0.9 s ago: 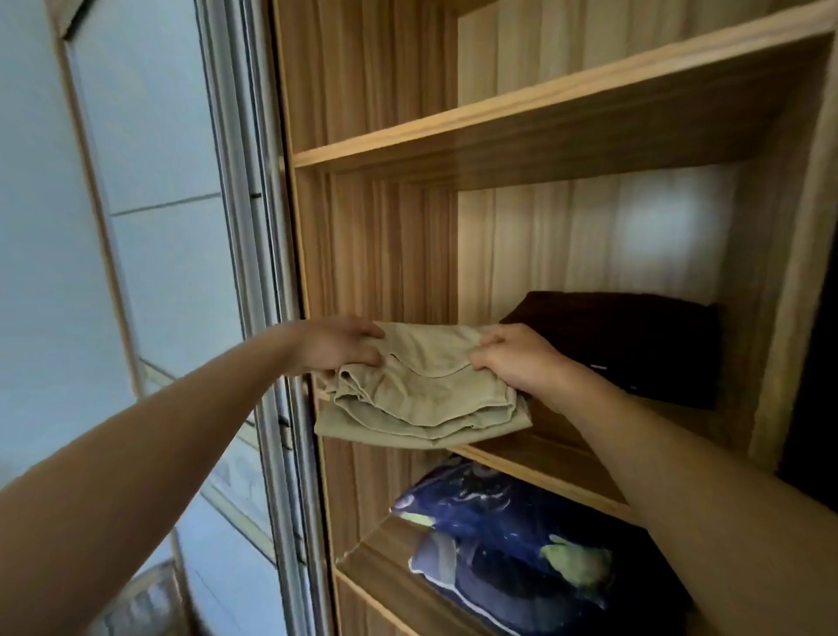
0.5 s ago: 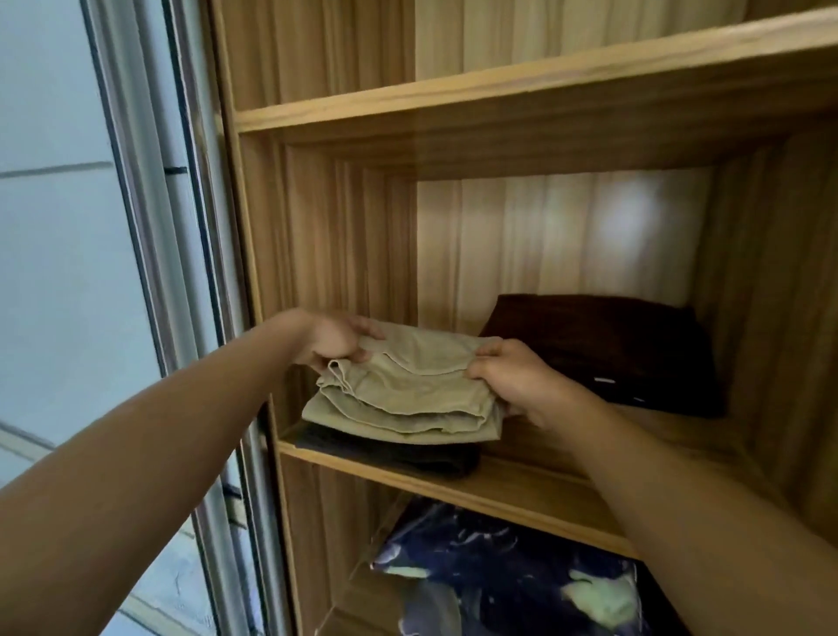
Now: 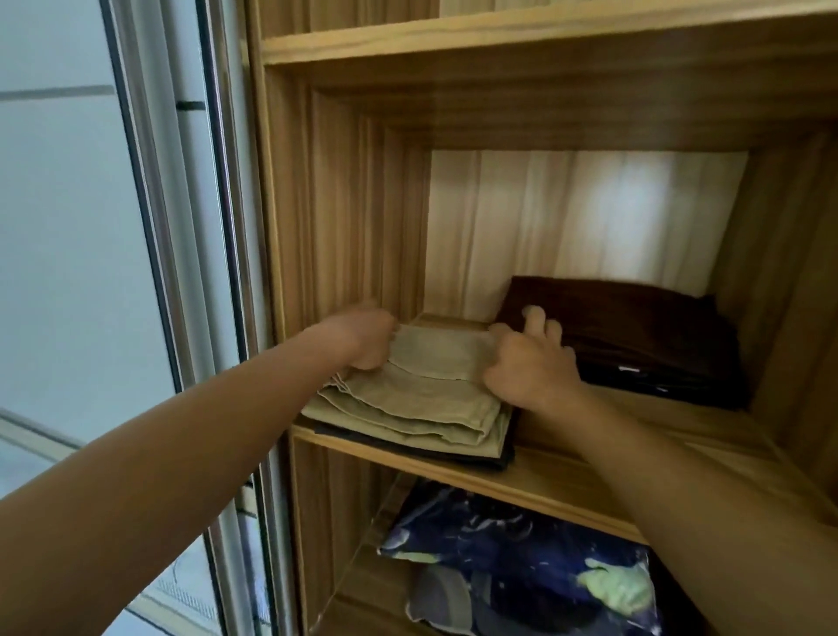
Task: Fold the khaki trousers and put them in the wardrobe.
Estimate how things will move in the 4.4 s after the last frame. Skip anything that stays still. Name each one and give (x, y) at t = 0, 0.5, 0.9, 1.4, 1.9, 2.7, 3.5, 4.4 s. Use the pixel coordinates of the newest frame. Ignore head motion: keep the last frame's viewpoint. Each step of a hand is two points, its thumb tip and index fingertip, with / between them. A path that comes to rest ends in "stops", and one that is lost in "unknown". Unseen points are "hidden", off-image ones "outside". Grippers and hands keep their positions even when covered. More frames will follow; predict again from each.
folded khaki trousers: (422, 387) (434, 376) (434, 383) (436, 386) (450, 401) (450, 401) hidden hidden
white sliding wardrobe door: (212, 256) (212, 256) (212, 256) (212, 256) (212, 256) (252, 168) (492, 199) (687, 244)
left hand: (379, 344)/(394, 326) (422, 360)/(408, 340) (416, 369)/(408, 354) (394, 389)/(391, 373) (264, 378)/(228, 335) (375, 405)/(362, 370) (701, 552)/(797, 415) outside
right hand: (472, 364)/(489, 335) (438, 363)/(464, 345) (428, 381)/(453, 361) (440, 402)/(451, 378) (329, 320)/(339, 284) (343, 160)/(334, 33) outside outside

